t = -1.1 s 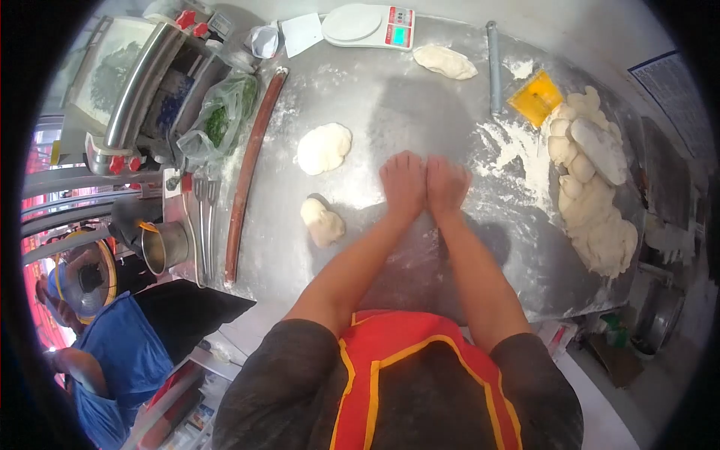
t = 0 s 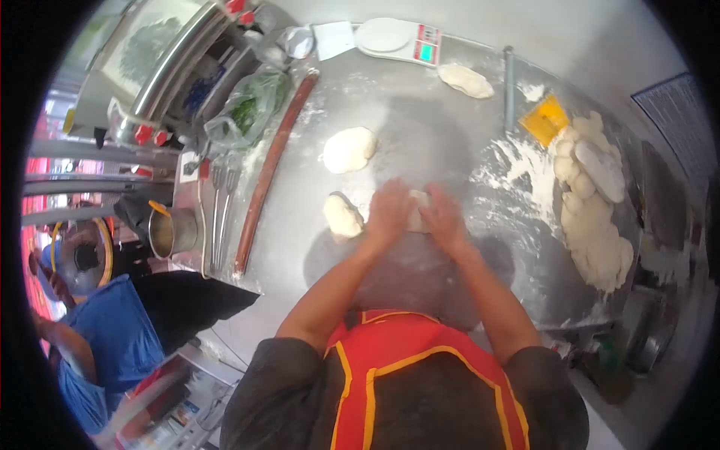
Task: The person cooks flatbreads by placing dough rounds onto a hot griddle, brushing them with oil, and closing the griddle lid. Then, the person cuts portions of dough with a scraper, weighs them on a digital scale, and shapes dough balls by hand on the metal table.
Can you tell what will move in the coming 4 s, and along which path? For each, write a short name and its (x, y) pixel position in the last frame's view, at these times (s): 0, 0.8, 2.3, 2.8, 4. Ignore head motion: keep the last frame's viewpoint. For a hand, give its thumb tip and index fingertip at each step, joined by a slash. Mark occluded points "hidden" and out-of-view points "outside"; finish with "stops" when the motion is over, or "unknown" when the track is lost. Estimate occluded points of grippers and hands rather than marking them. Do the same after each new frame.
oblong dough piece: (417, 210) (414, 136) stops
small dough lump: (343, 215) (344, 217) hidden hidden (415, 230)
left hand: (411, 207)/(403, 186) (343, 207)/(331, 198) (410, 204)/(403, 188) (392, 203)/(384, 187) (405, 238)/(396, 215)
right hand: (422, 213)/(434, 187) (422, 232)/(430, 201) (416, 211)/(420, 194) (425, 201)/(426, 187) (416, 225)/(427, 208)

